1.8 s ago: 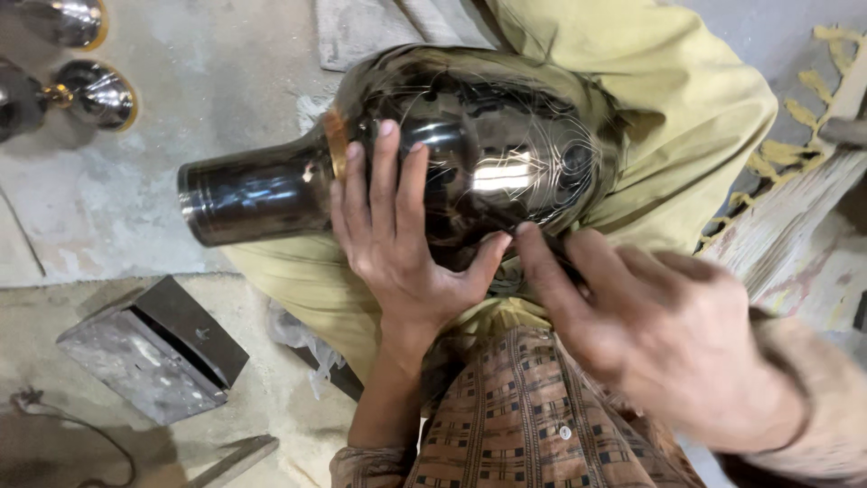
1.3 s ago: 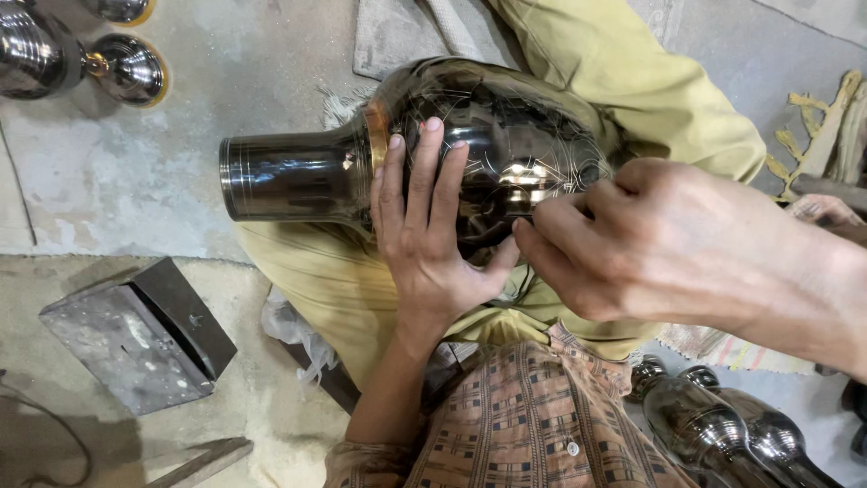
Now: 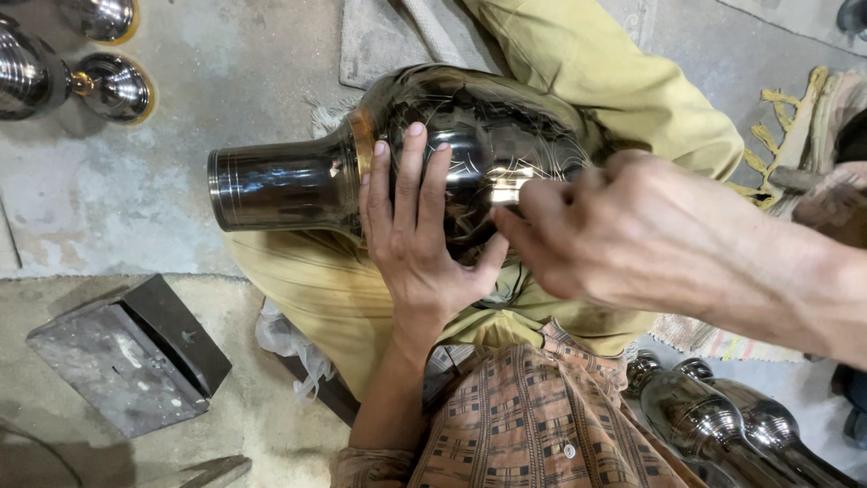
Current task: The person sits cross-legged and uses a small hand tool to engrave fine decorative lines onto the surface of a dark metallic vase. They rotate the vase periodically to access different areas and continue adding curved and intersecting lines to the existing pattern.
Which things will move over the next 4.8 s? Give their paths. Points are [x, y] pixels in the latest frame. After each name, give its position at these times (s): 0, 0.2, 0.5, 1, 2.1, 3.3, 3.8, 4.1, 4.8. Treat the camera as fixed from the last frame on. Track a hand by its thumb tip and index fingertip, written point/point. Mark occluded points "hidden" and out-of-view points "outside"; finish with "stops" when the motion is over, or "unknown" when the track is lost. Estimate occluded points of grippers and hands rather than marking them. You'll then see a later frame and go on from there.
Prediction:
large dark engraved metal vase: [463, 163] [464, 163] [462, 163] [467, 171] [472, 194] [462, 229] [482, 204] [469, 197] [462, 192]
black metal divider compass: [552, 200] [551, 200] [550, 222] hidden [612, 170] [606, 237] [587, 280] [562, 281] [552, 275]
left hand: [501, 216]/[440, 147] [491, 222]/[437, 143] [474, 224]/[434, 137] [463, 233]/[434, 142] [254, 227]/[167, 198] [212, 309]/[143, 189] [286, 277]/[213, 193] [498, 260]/[423, 179] [496, 254]/[422, 180]
right hand: [581, 231]/[530, 198] [587, 233]/[539, 185] [572, 242]/[534, 189] [550, 265]/[538, 207] [624, 188]/[622, 164] [584, 246]/[605, 204] [570, 294]/[591, 261] [560, 305]/[573, 260] [557, 303]/[564, 258]

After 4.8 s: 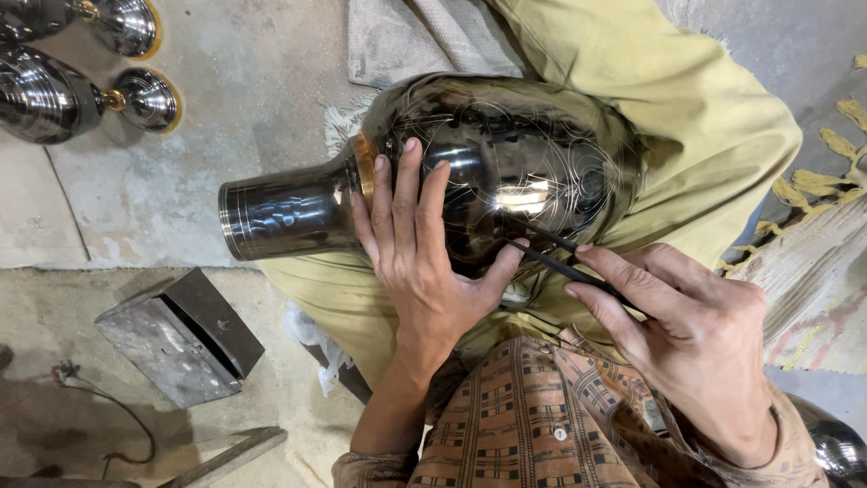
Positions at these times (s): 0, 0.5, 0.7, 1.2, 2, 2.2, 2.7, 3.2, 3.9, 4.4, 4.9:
large dark engraved metal vase: [481, 174] [482, 173] [482, 173] [480, 174] [477, 173] [477, 172] [471, 173] [469, 172] [468, 175] [463, 171] [467, 180]
black metal divider compass: [576, 264] [573, 264] [573, 264] [570, 263] [567, 261] [562, 257] [552, 240] hidden hidden hidden hidden
left hand: [519, 239]/[437, 163] [516, 238]/[439, 165] [514, 238]/[441, 164] [511, 236]/[437, 162] [510, 235]/[437, 162] [507, 231]/[435, 159] [505, 228]/[432, 156] [497, 227]/[431, 151] [496, 223]/[427, 148] [492, 212]/[429, 142] [480, 209]/[430, 140]
right hand: [580, 293]/[589, 247] [579, 290]/[587, 250] [580, 291]/[588, 248] [576, 292]/[585, 250] [575, 288]/[581, 249] [573, 285]/[578, 243] [566, 267]/[571, 229] [584, 226]/[512, 234] [591, 262]/[522, 195] [571, 232]/[490, 215] [608, 252]/[540, 191]

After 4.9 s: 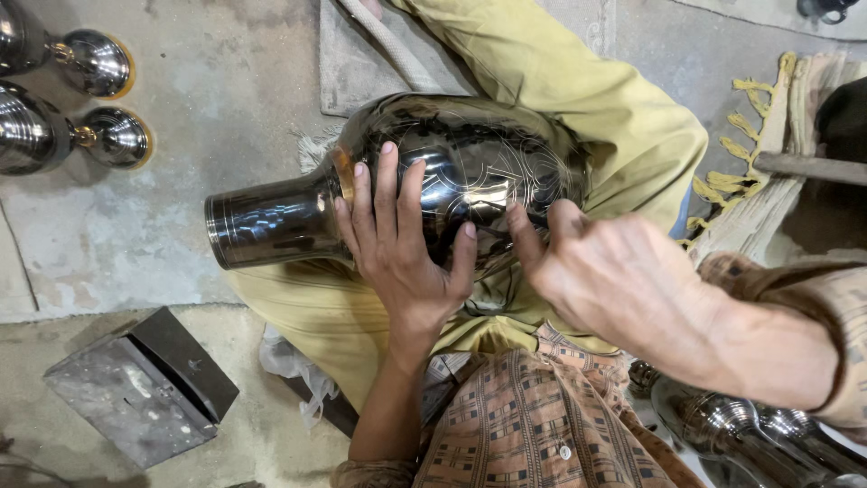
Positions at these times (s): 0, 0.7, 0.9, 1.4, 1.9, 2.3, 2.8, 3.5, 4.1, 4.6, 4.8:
large dark engraved metal vase: [451, 190] [448, 185] [453, 185] [466, 202] [455, 228] [462, 216] [468, 203] [414, 159] [421, 159] [443, 180] [446, 185]
black metal divider compass: hidden hidden hidden [615, 156] [565, 205] [571, 225] [764, 202] hidden hidden hidden hidden
engraving tool with orange wooden handle: hidden hidden hidden hidden hidden hidden hidden hidden hidden [777, 278] [630, 231]
left hand: [465, 214]/[416, 157] [461, 211]/[411, 156] [465, 213]/[412, 155] [241, 244]/[143, 234] [217, 304]/[130, 255] [207, 288]/[151, 218] [223, 222]/[167, 196] [175, 139]/[153, 133] [185, 148]/[163, 134] [227, 236]/[204, 226] [260, 274]/[228, 261]
right hand: [580, 233]/[514, 193] [527, 260]/[540, 239] [525, 238]/[580, 267] [629, 166]/[621, 146] [566, 215]/[568, 191] [568, 242]/[576, 209] [745, 214]/[761, 204] [604, 261]/[610, 259] [608, 260]/[606, 265] [753, 262]/[739, 261] [611, 211]/[592, 221]

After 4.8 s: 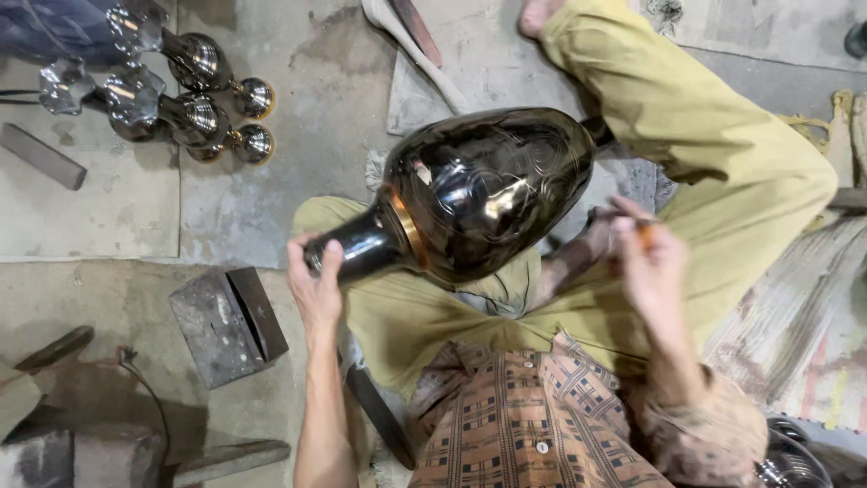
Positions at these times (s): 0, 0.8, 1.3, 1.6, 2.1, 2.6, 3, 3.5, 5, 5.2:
large dark engraved metal vase: [481, 194] [482, 196] [477, 173] [485, 161] [479, 164] [473, 162] [474, 162] [472, 165] [482, 178] [482, 182]
engraving tool with orange wooden handle: [642, 233] [496, 130] [592, 180] [585, 193] [552, 195] stops
left hand: [335, 244]/[318, 235] [450, 348]/[433, 331] [487, 254]/[401, 202] [493, 238]/[416, 178] [462, 212]/[420, 175] stops
right hand: [619, 213]/[607, 225] [479, 126]/[471, 132] [604, 151]/[558, 175] [548, 203]/[588, 151] [513, 210]/[518, 185] [505, 201]/[512, 194] [505, 203]/[510, 202] [508, 206]/[509, 204] [520, 206]/[517, 208] [524, 212]/[521, 213]

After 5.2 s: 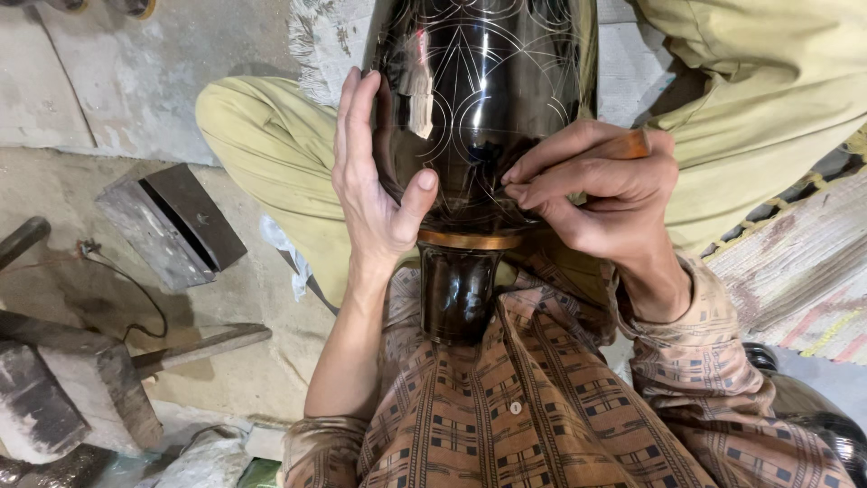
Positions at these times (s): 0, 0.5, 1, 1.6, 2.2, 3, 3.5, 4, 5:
large dark engraved metal vase: [477, 102] [477, 97] [469, 101] [471, 102] [475, 102] [471, 101] [487, 100] [471, 78] [457, 65]
engraving tool with orange wooden handle: [589, 159] [585, 153] [572, 141] [579, 136] [587, 143] [589, 150] [646, 148] [665, 64] [618, 152]
left hand: [433, 173]/[369, 85] [429, 168]/[366, 81] [425, 173]/[362, 82] [429, 170]/[362, 81] [427, 174]/[363, 81] [424, 169]/[360, 75] [425, 169]/[358, 75] [395, 188]/[342, 118] [394, 166]/[334, 84]
right hand: [537, 182]/[529, 191] [535, 176]/[524, 179] [521, 167]/[510, 171] [530, 163]/[519, 173] [538, 170]/[530, 178] [545, 180]/[537, 187] [606, 134]/[627, 137] [589, 68]/[603, 71] [548, 143]/[556, 155]

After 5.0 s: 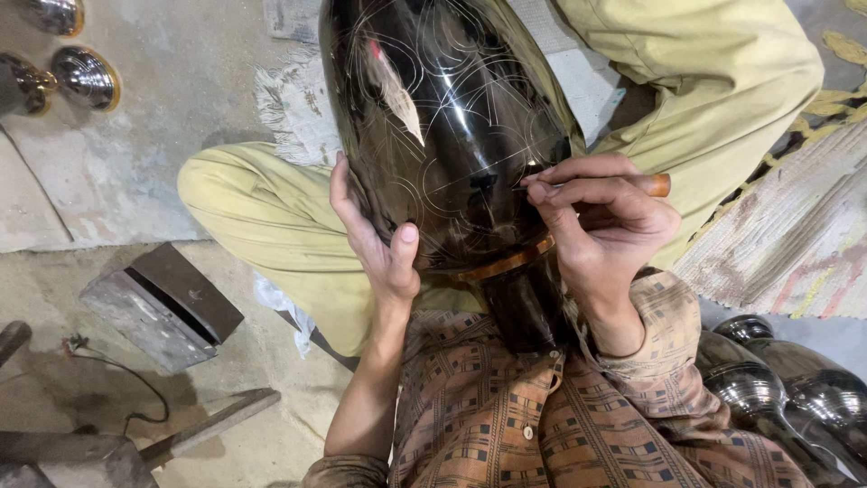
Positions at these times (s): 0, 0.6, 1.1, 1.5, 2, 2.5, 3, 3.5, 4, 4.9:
engraving tool with orange wooden handle: [603, 184] [605, 182] [604, 191] [603, 200] [602, 210] [599, 217] [600, 222] [597, 227] [589, 238] [585, 130]
right hand: [541, 184]/[551, 194] [543, 180]/[551, 194] [541, 190]/[550, 201] [544, 194]/[553, 204] [542, 206]/[553, 214] [542, 207]/[554, 219] [540, 206]/[553, 219] [536, 212]/[549, 229] [528, 220]/[543, 242] [530, 137]/[535, 123]

